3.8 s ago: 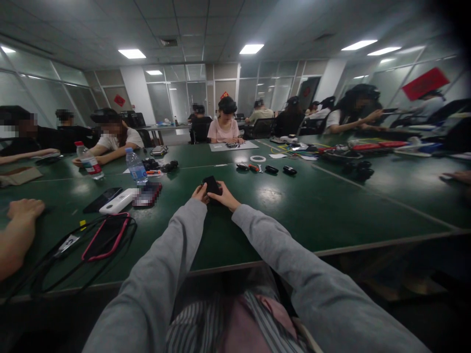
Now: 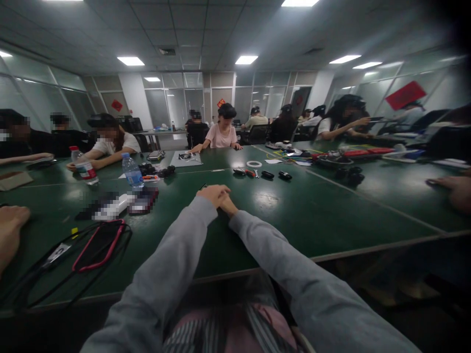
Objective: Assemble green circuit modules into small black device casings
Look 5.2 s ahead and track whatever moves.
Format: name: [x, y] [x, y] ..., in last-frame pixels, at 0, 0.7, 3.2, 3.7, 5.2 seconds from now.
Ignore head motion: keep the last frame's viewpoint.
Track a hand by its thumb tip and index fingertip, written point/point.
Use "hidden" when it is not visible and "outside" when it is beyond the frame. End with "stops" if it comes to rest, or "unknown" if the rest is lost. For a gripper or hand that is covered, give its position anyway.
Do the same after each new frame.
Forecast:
green circuit module: hidden [200, 190] hidden [218, 194] [218, 194]
smartphone in red case: [144, 202] [144, 202] [158, 188] [191, 189] [197, 195]
left hand: [226, 197]/[224, 190] [208, 189]/[207, 192] [165, 196]/[150, 193] [198, 197]/[183, 189] [192, 192]/[188, 188]
right hand: [212, 197]/[212, 192] [207, 200]/[211, 188] [211, 190]/[212, 179] [199, 185]/[189, 190] [207, 183]/[196, 185]

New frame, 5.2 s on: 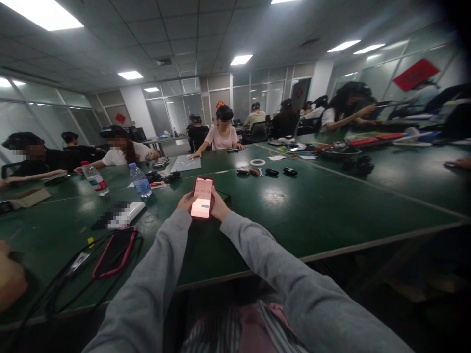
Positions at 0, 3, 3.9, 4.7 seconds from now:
right hand: [212, 186]/[201, 189] [204, 193]/[201, 191] [208, 187]/[203, 187] [208, 186]/[203, 187]

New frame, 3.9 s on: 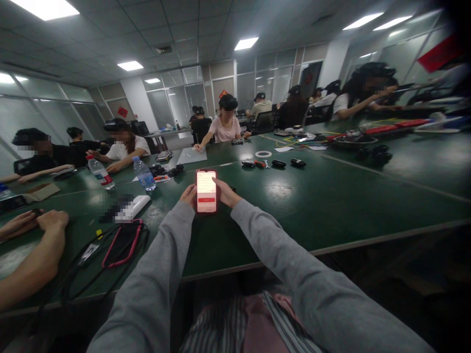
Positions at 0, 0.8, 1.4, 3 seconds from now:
right hand: [212, 179]/[207, 180] [212, 179]/[207, 180] [212, 179]/[207, 180] [212, 193]/[209, 184]

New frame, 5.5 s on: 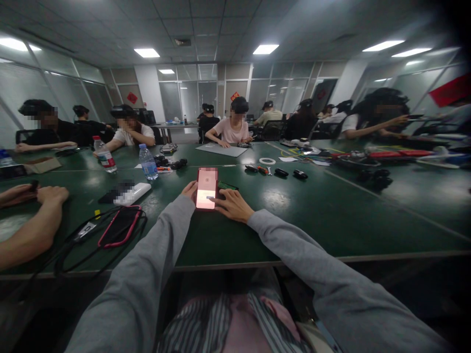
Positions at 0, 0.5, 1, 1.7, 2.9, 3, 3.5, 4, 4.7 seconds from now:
right hand: [218, 209]/[211, 199] [219, 207]/[213, 197] [219, 196]/[213, 185] [220, 190]/[215, 181] [223, 189]/[218, 180] [222, 190]/[217, 181] [225, 187]/[220, 178] [227, 187]/[221, 177] [224, 191]/[216, 182]

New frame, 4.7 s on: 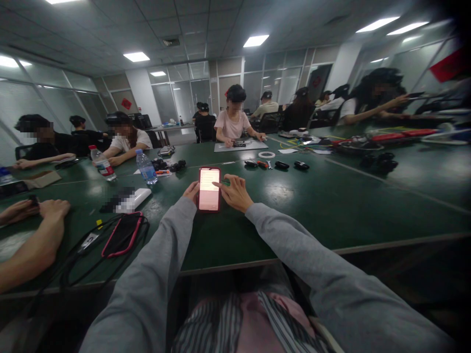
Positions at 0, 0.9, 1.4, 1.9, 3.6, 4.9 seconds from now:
right hand: [224, 190]/[215, 181] [227, 191]/[218, 185] [230, 188]/[221, 183] [232, 187]/[224, 181] [220, 200]/[210, 195] [227, 190]/[218, 182]

